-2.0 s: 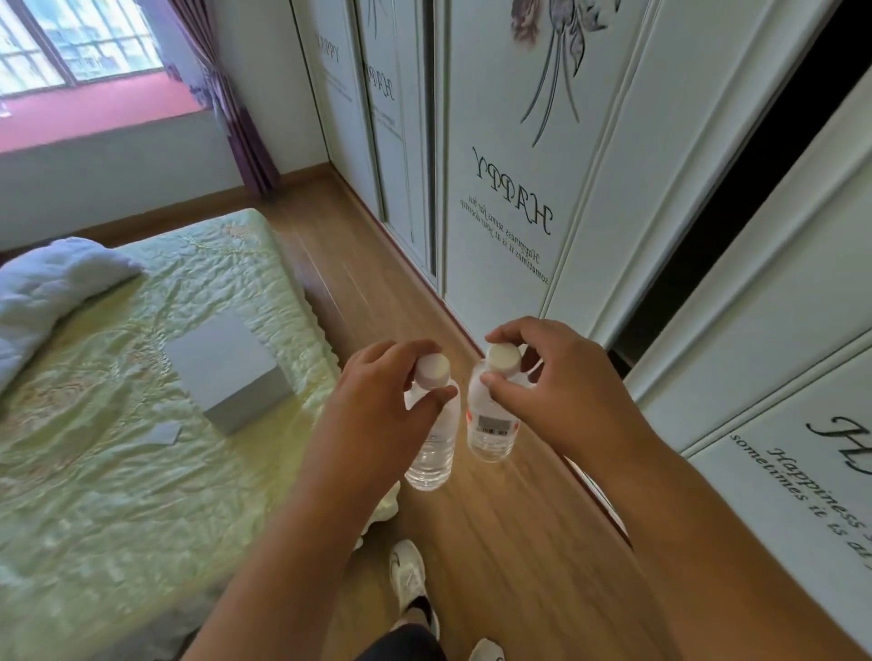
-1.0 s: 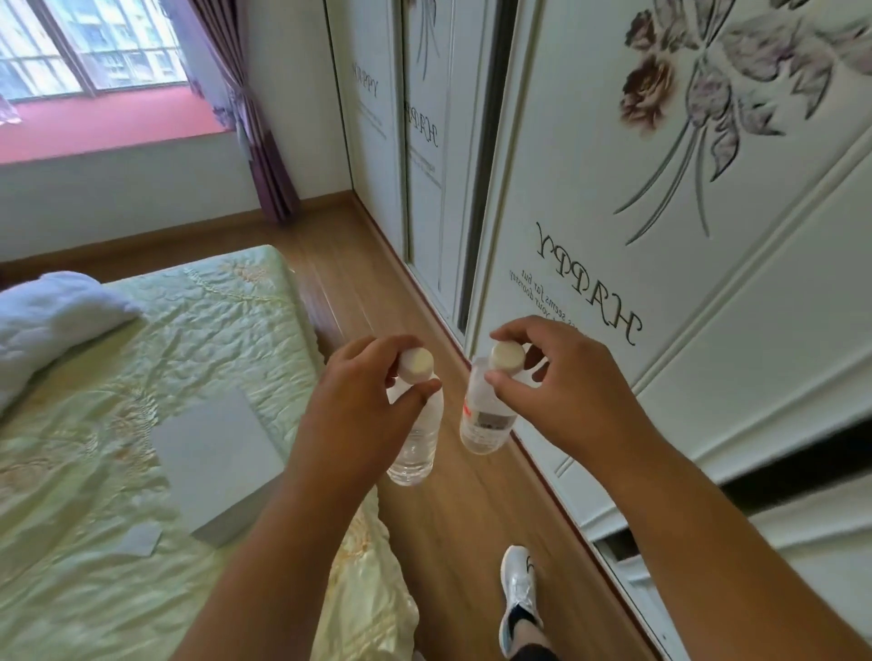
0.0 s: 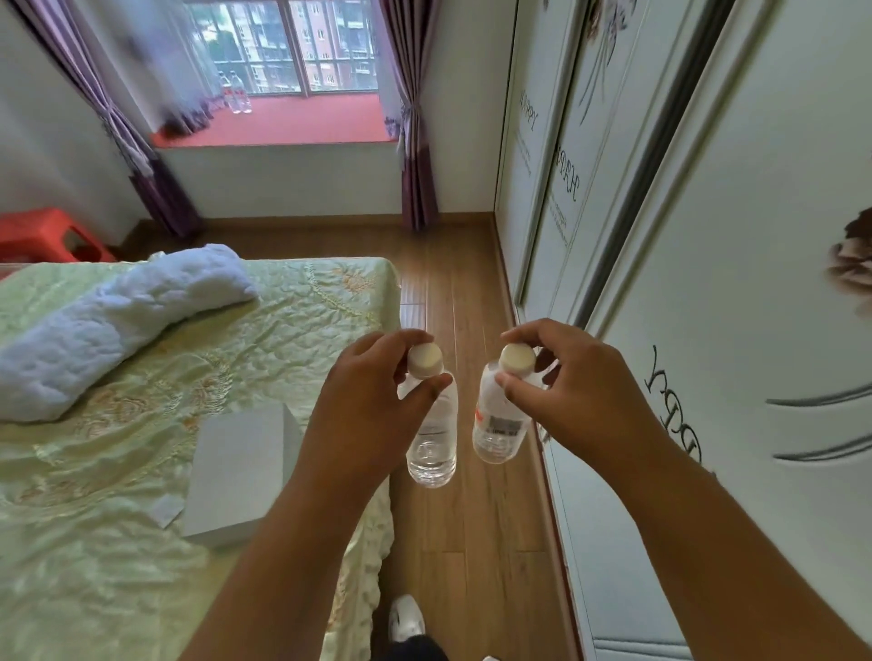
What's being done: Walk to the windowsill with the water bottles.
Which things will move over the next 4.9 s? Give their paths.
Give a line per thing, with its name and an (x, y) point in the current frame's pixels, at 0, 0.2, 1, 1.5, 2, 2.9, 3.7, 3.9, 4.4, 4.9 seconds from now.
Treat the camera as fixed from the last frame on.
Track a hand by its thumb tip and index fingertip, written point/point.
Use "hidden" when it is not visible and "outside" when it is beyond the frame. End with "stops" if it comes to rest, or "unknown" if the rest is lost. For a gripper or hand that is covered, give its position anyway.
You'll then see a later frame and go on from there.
clear water bottle with white cap: (431, 424) (432, 376) (376, 219) (397, 164) (433, 124) (415, 77) (424, 48) (423, 41) (420, 40) (374, 29)
clear water bottle with red barcode label: (503, 408) (501, 367) (426, 220) (436, 166) (465, 126) (438, 86) (441, 54) (438, 49) (438, 40) (390, 34)
left hand: (448, 381)/(433, 342) (448, 342)/(436, 308) (391, 201)/(383, 177) (407, 147)/(397, 126) (436, 110)/(424, 95) (420, 66)/(415, 54) (425, 42)/(419, 31) (423, 35)/(416, 26) (423, 33)/(419, 24) (376, 23)/(371, 14)
right hand: (495, 383)/(502, 341) (495, 346)/(502, 308) (425, 204)/(434, 182) (434, 153)/(438, 133) (461, 115)/(463, 98) (437, 77)/(442, 65) (439, 46)/(440, 37) (435, 42)/(435, 33) (437, 33)/(437, 24) (387, 29)/(387, 21)

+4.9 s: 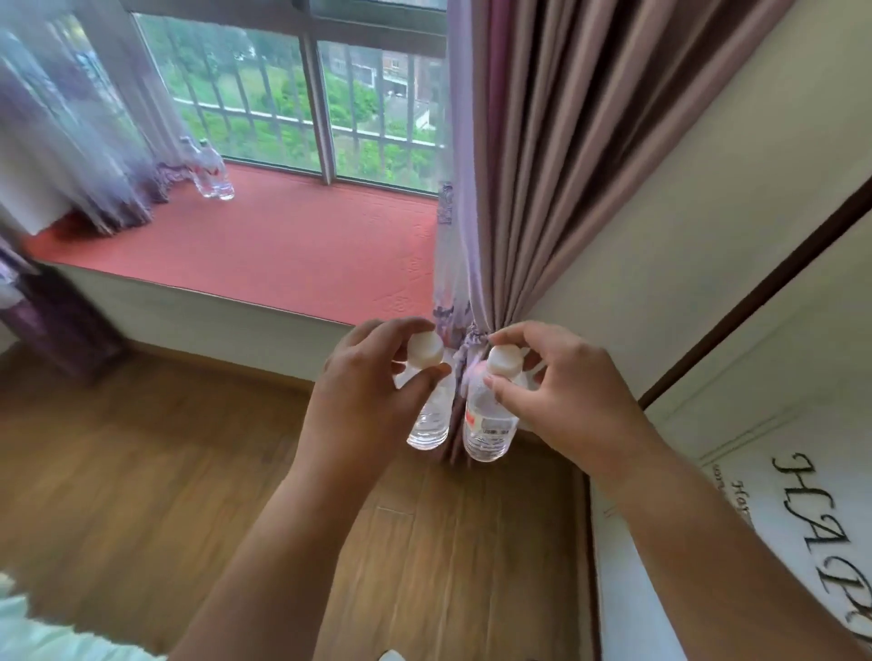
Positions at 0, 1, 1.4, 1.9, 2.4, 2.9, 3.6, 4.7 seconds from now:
clear water bottle with white cap: (431, 398) (130, 308) (88, 311) outside outside outside outside (15, 89)
clear water bottle with red barcode label: (492, 408) (187, 281) (142, 274) outside outside outside outside (29, 77)
left hand: (445, 371)/(436, 329) (107, 286)/(59, 270) (72, 287)/(27, 273) outside outside outside outside (24, 83)/(20, 67)
right hand: (487, 381)/(490, 341) (172, 272)/(145, 250) (128, 267)/(99, 246) outside outside outside outside (52, 83)/(53, 70)

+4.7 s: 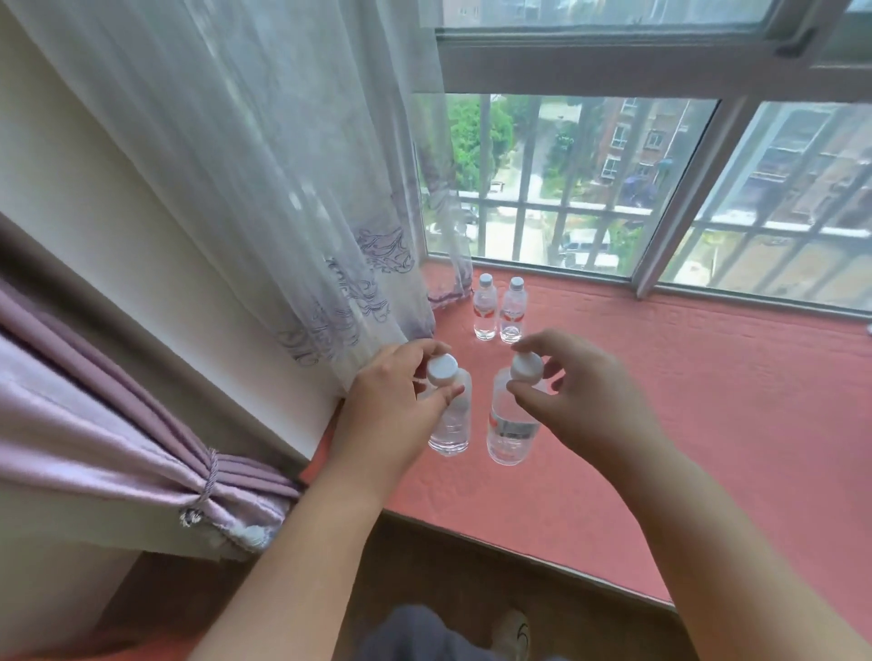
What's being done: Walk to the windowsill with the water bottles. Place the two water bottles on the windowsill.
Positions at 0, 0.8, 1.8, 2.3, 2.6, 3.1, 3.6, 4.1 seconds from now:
clear water bottle with white cap: (448, 410) (453, 316) (477, 313) (479, 320) (480, 320) (480, 316) (481, 308) (480, 294)
clear water bottle with red barcode label: (515, 413) (503, 341) stops
left hand: (458, 387)/(449, 353) (465, 306)/(464, 282) (479, 305)/(481, 296) (481, 314)/(479, 304) (482, 314)/(480, 305) (484, 310)/(479, 298) (484, 297)/(483, 288) (514, 234)/(496, 228)
right hand: (519, 385)/(515, 352) (506, 315)/(506, 293) (515, 313)/(512, 306) (511, 314)/(509, 306) (510, 317)/(508, 309) (510, 314)/(512, 306) (521, 291)/(541, 277) (563, 258)/(600, 245)

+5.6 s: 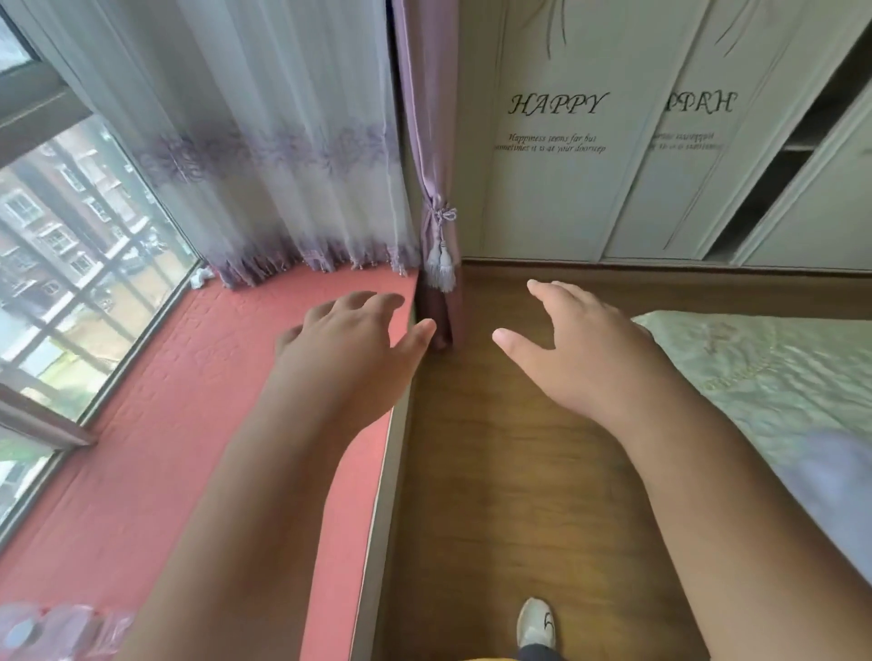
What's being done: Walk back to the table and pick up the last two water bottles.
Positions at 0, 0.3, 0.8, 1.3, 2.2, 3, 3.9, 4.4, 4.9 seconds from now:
left hand: (429, 317)/(404, 293) (512, 269)/(477, 250) (592, 227)/(554, 215) (546, 170)/(523, 167) (521, 132)/(507, 134) (593, 78)/(575, 82) (571, 48)/(565, 50) (582, 34)/(574, 35) (658, 12)/(652, 15)
right hand: (500, 324)/(534, 276) (570, 270)/(591, 227) (632, 234)/(644, 203) (590, 181)/(612, 161) (547, 134)/(566, 122) (606, 83)/(617, 75) (582, 50)/(601, 44) (593, 34)/(609, 29) (672, 12)/(692, 9)

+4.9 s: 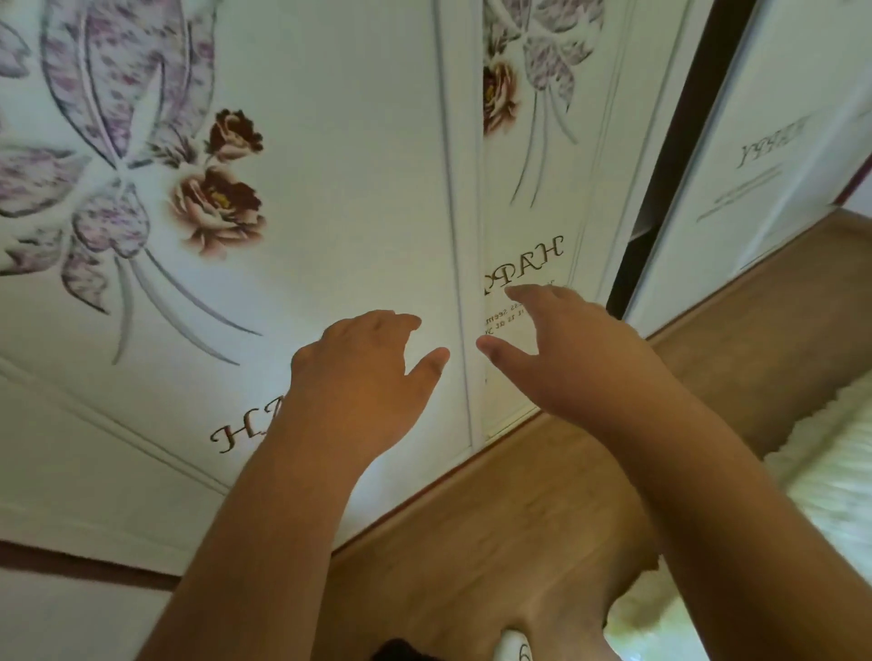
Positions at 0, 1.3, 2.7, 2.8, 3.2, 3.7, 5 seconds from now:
left hand: (441, 343)/(418, 314) (620, 193)/(618, 186) outside/(864, 133) outside/(865, 133) outside outside outside
right hand: (478, 333)/(507, 280) (652, 208)/(721, 202) outside outside outside outside outside

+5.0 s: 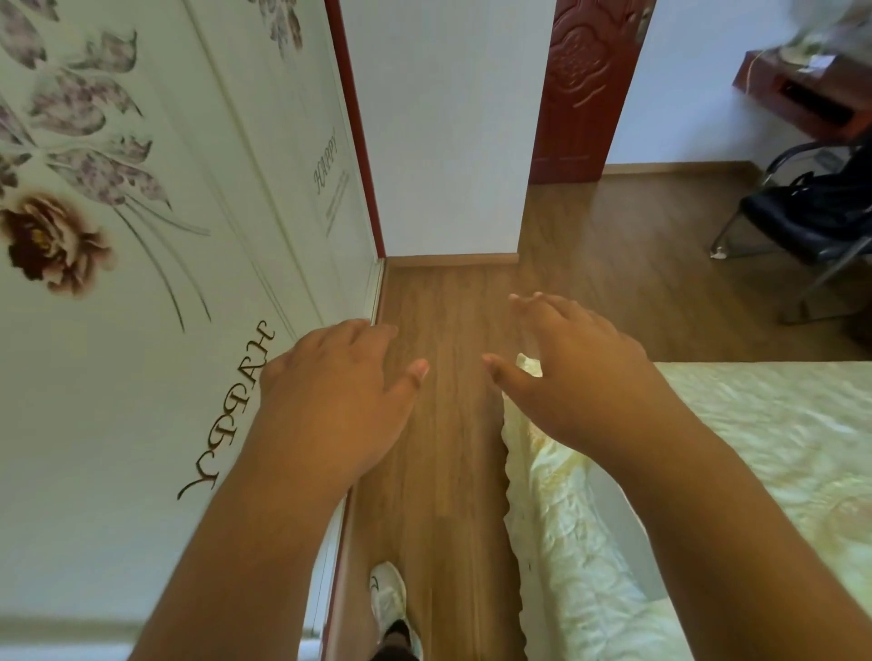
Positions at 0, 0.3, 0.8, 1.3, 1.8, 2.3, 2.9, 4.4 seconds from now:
left hand: (421, 355)/(390, 316) (431, 288)/(409, 260) (371, 199)/(362, 188) (377, 157)/(366, 152) (417, 105)/(403, 101) (440, 94)/(431, 92) (447, 70)/(444, 68) (558, 39)/(557, 39)
right hand: (481, 348)/(510, 286) (473, 289)/(505, 243) (404, 206)/(437, 176) (407, 157)/(432, 136) (440, 104)/(455, 85) (467, 96)/(484, 81) (465, 78)/(490, 62) (574, 41)/(599, 31)

